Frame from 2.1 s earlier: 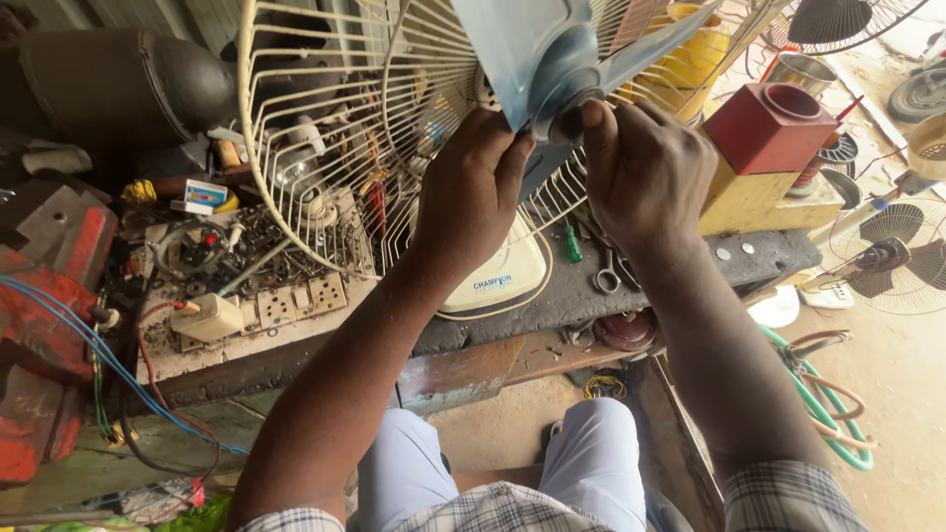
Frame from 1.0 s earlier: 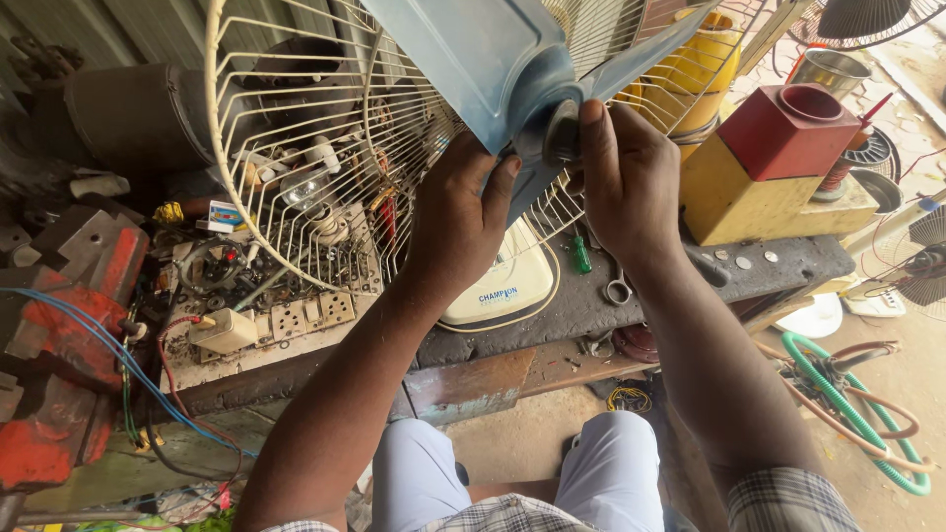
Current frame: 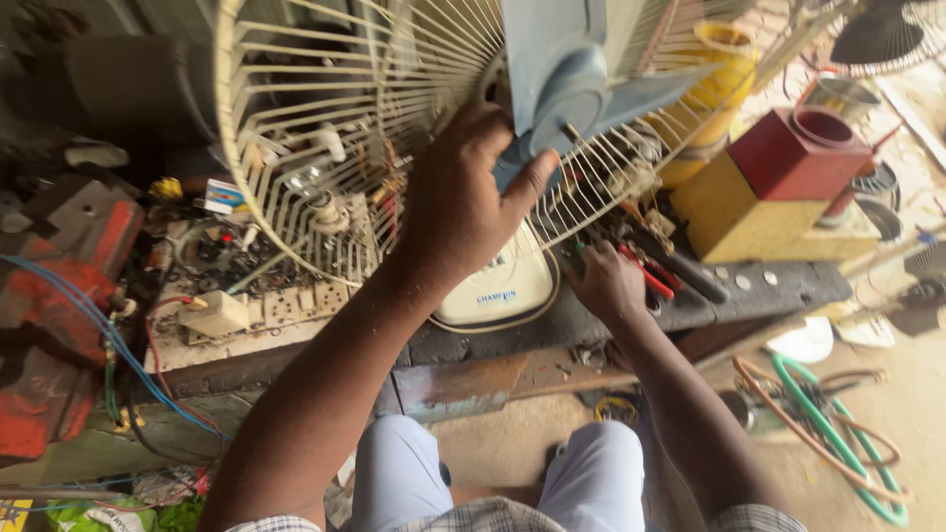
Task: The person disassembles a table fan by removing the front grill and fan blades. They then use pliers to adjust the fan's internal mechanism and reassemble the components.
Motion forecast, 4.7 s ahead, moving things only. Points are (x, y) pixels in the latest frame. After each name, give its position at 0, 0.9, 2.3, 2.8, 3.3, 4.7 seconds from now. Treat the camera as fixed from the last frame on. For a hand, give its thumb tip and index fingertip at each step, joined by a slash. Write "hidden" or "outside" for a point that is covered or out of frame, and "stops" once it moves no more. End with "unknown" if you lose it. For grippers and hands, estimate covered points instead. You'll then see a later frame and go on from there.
blue plastic fan blade: (568, 100) (584, 72) hidden hidden (800, 112) hidden
cream table fan with rear grille: (466, 133) (466, 133) (466, 133) (466, 133) (466, 133) (519, 182)
left hand: (553, 158)/(528, 139) (596, 166)/(547, 96) (479, 354)/(465, 333) (469, 321)/(446, 298) (471, 314)/(449, 295) (506, 249)/(487, 209)
right hand: (563, 265)/(582, 248) (590, 148)/outside unknown

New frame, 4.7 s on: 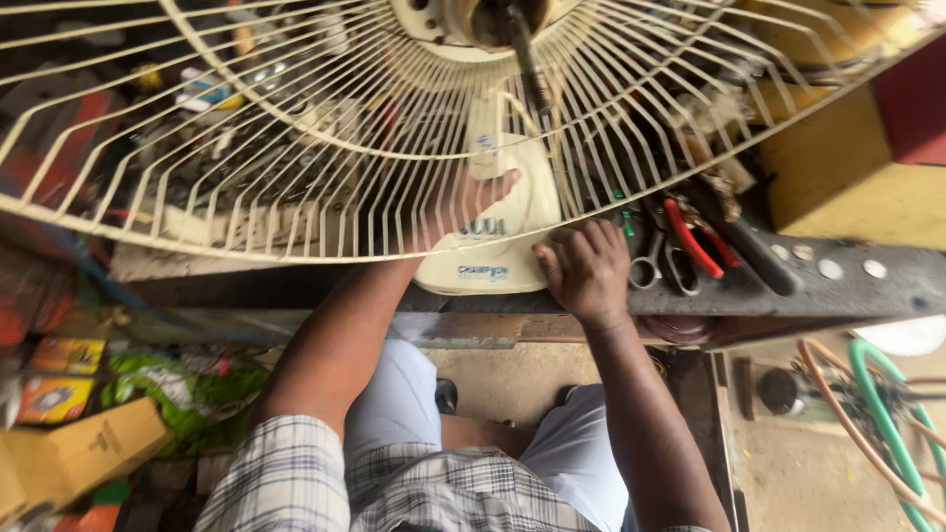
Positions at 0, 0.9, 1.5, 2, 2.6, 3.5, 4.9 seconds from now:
cream table fan with rear grille: (488, 103) (519, 141) (591, 120) (499, 88) (498, 101) (486, 98) (481, 99)
red-handled cutting pliers: (687, 232) (687, 232) (687, 232) (687, 232) (687, 232) (687, 232) (784, 171)
right hand: (538, 243)/(558, 240) (547, 243)/(561, 246) (553, 247)/(568, 244) (673, 245)/(694, 230) (685, 250)/(697, 243) (684, 248)/(697, 245) (799, 180)/(796, 178)

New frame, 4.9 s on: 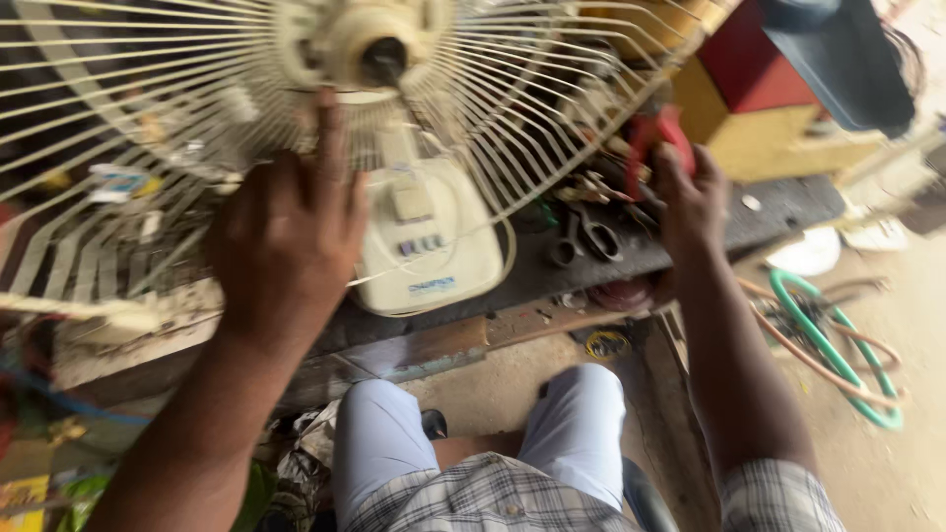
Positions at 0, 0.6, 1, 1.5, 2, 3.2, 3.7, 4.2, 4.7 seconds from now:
cream table fan with rear grille: (392, 133) (367, 134) (370, 133) (386, 137) (392, 145) (388, 147) (387, 142) (382, 143) (378, 144)
red-handled cutting pliers: (655, 143) (657, 222) (608, 245) (534, 180) (515, 134) (502, 144) (495, 142) (486, 147) (480, 153)
left hand: (360, 172)/(318, 106) (373, 169)/(308, 86) (362, 155)/(303, 84) (367, 176)/(306, 100) (363, 179)/(308, 110) (367, 177)/(307, 101) (363, 174)/(308, 109) (360, 170)/(306, 100) (354, 169)/(303, 99)
right hand: (670, 148)/(668, 147) (676, 226)/(648, 232) (615, 258)/(590, 254) (543, 231)/(540, 219) (522, 168)/(517, 171) (518, 169)/(494, 156) (531, 141)/(495, 170) (542, 134)/(500, 184) (543, 136)/(479, 183)

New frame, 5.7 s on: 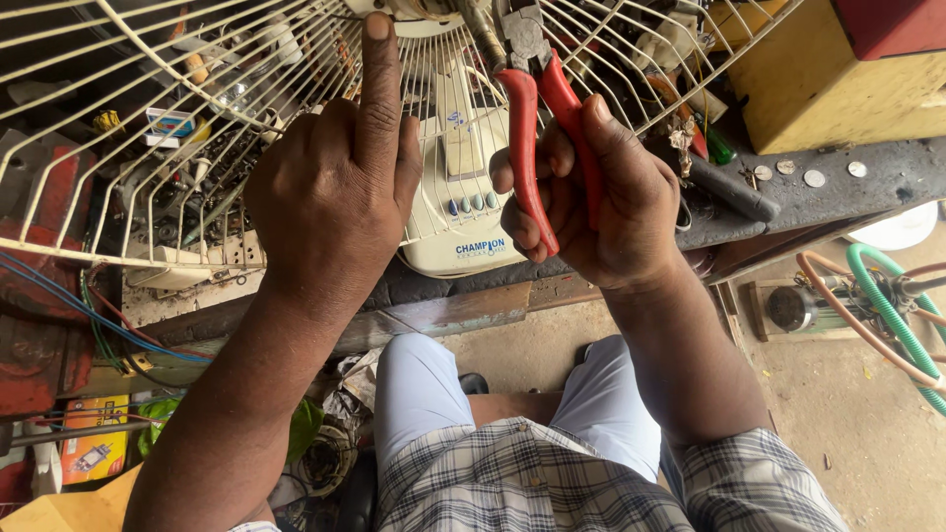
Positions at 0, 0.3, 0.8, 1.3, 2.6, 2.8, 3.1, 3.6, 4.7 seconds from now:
cream table fan with rear grille: (449, 89) (452, 88) (454, 77) (446, 69) (371, 88) (354, 94) (339, 96) (329, 101) (407, 71)
red-handled cutting pliers: (541, 111) (539, 111) (547, 106) (556, 135) (487, 156) (483, 151) (488, 139) (490, 144) (489, 136)
left hand: (413, 120)/(367, 34) (411, 120)/(368, 35) (423, 120)/(380, 19) (437, 168)/(360, 72) (278, 268)/(199, 205) (281, 268)/(195, 205) (286, 268)/(200, 202) (294, 266)/(204, 201) (248, 117)/(303, 72)
right hand: (611, 100)/(571, 172) (605, 102)/(567, 173) (607, 104)/(570, 173) (590, 168)/(525, 118) (481, 237)/(492, 197) (475, 219)/(502, 175) (475, 202)/(519, 162) (484, 198)/(523, 135) (491, 195)/(507, 171)

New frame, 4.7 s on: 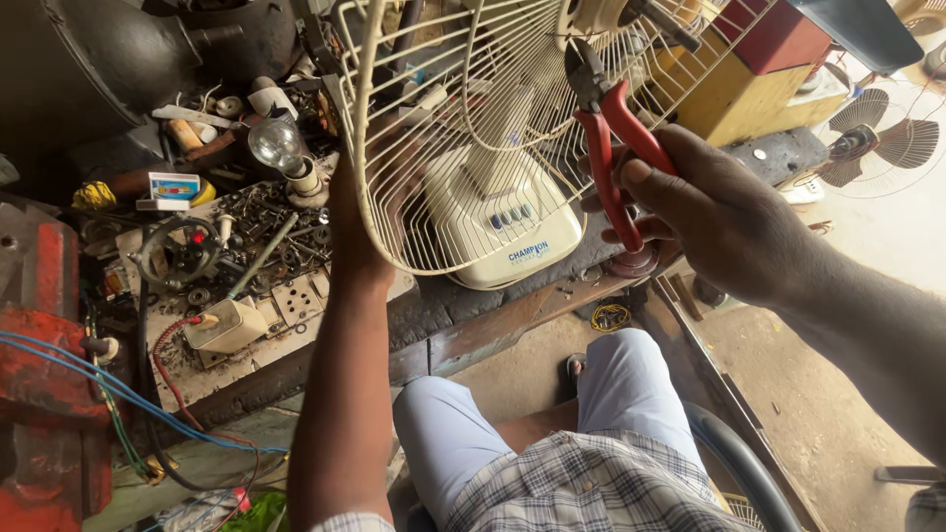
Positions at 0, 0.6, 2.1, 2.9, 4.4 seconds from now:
red-handled cutting pliers: (612, 130) (614, 131) (622, 124) (628, 100) (628, 78)
left hand: (380, 146)/(398, 112) (448, 69)/(464, 58) (463, 92)/(478, 80) (477, 85)/(492, 75) (476, 92)/(490, 86)
right hand: (636, 166)/(611, 160) (641, 166)/(614, 172) (637, 155)/(627, 156) (631, 162)/(682, 140) (641, 142)/(680, 97)

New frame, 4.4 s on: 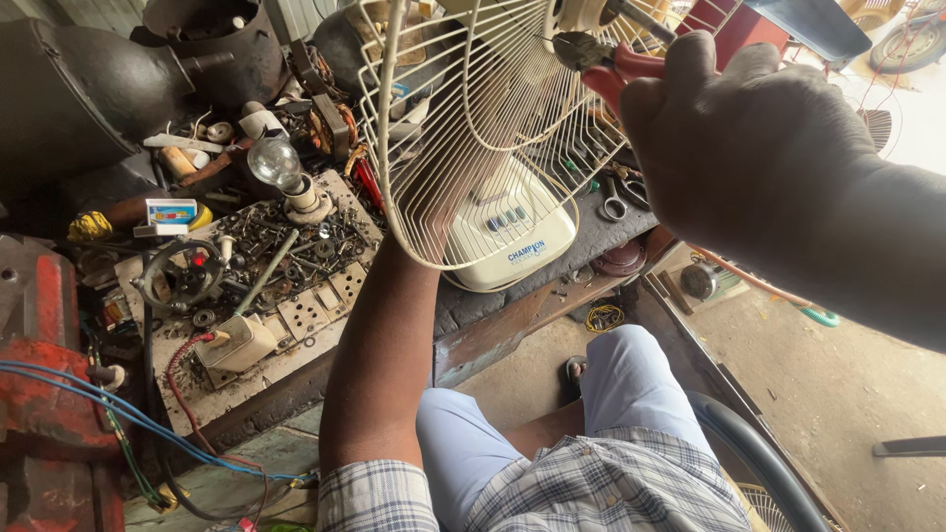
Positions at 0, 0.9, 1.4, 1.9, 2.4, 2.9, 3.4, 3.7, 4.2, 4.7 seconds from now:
cream table fan with rear grille: (503, 103) (514, 98) (519, 92) (601, 57) (570, 66) (555, 72) (535, 81) (528, 82) (518, 97) (508, 109)
red-handled cutting pliers: (618, 68) (656, 214) (620, 143) (576, 156) stops
left hand: (469, 97)/(481, 91) (446, 75)/(458, 73) (368, 251)/(377, 244) (583, 147)/(579, 114) (528, 57)/(532, 18) (535, 47)/(538, 31) (531, 49)/(526, 37) (530, 49)/(528, 39) (533, 64)/(544, 25) (549, 286)/(524, 262)
right hand: (633, 128)/(667, 83) (665, 240)/(682, 243) (606, 166)/(629, 153) (562, 179)/(577, 163) (554, 180)/(566, 166) (554, 179)/(566, 166) (554, 180)/(566, 167) (554, 181)/(566, 167) (553, 189)/(567, 183) (558, 189)/(573, 172)

